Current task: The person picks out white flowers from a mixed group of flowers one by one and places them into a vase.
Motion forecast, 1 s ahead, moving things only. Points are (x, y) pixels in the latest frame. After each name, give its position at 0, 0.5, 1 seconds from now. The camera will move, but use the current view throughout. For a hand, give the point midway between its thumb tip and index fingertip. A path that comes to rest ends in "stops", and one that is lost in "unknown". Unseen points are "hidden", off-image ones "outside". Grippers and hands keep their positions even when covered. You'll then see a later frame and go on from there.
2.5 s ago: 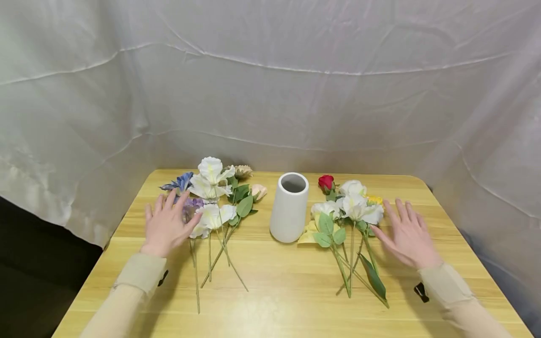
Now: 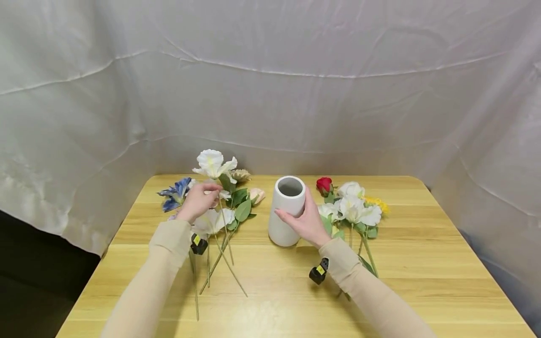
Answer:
white iris flower: (214, 167) (216, 153) (224, 127)
left hand: (221, 190) (228, 179) (236, 156)

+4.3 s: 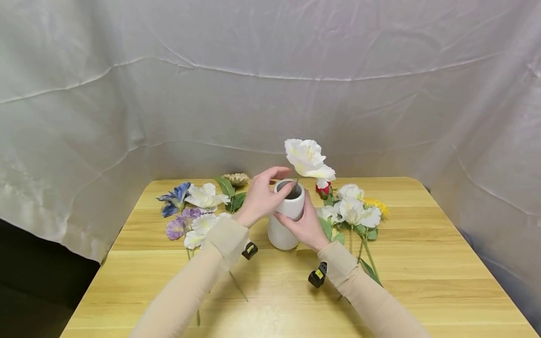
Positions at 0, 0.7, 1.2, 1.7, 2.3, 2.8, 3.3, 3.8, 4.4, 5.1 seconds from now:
white iris flower: (202, 229) (202, 229) (202, 229) (202, 229) (202, 229) (215, 222) (215, 227) (215, 221) (214, 221) (219, 217)
left hand: (293, 177) (255, 179) (226, 203) (223, 227) (227, 245) (228, 253) (226, 253) (226, 246) (231, 244) (216, 248)

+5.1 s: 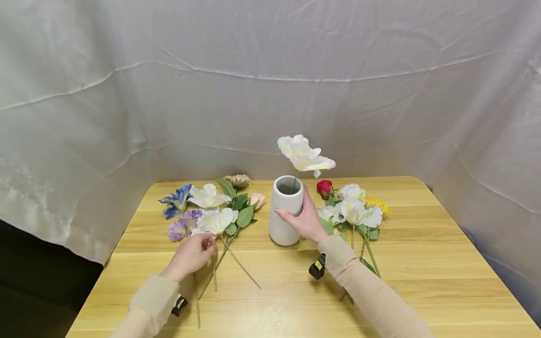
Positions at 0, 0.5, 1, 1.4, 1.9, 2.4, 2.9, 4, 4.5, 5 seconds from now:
white iris flower: (208, 197) (208, 197) (208, 193) (208, 193) (209, 191) (207, 187) (205, 172) (201, 148) (203, 108) hidden
left hand: (217, 249) (215, 243) (200, 230) (206, 226) (212, 221) (212, 224) (216, 222) (216, 201) (226, 171) unknown

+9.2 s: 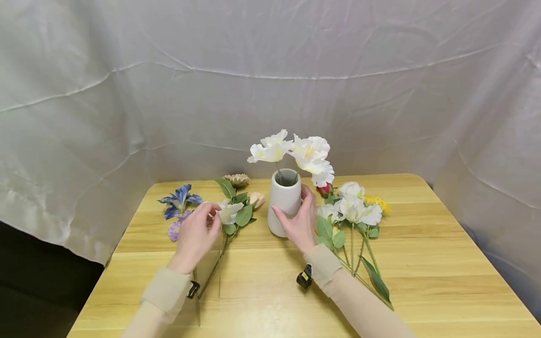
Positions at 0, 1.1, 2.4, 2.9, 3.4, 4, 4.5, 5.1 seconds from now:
white iris flower: (226, 213) (221, 213) (214, 205) (213, 193) (216, 171) (218, 143) (229, 121) (263, 118)
left hand: (222, 213) (228, 240) (221, 228) (221, 216) (226, 193) (234, 167) (245, 146) (275, 145)

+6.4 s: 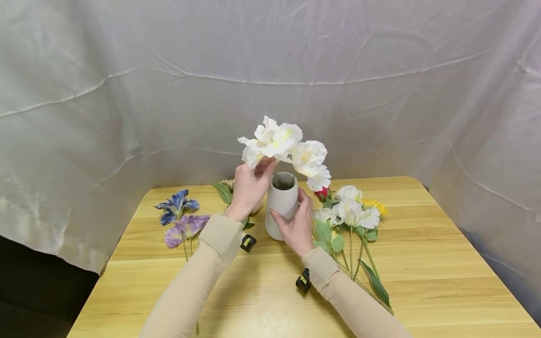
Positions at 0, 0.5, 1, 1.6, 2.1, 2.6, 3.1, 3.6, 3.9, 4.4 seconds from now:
white iris flower: (273, 143) (273, 156) (268, 166) (258, 173) stops
left hand: (278, 162) (278, 175) (272, 178) (267, 193) (250, 212) (245, 230) (268, 241) (305, 247) (321, 253) (326, 257)
right hand: (286, 199) (286, 199) (286, 200) (286, 200) (286, 200) (280, 200) (295, 213) (351, 227) (374, 238) (371, 247)

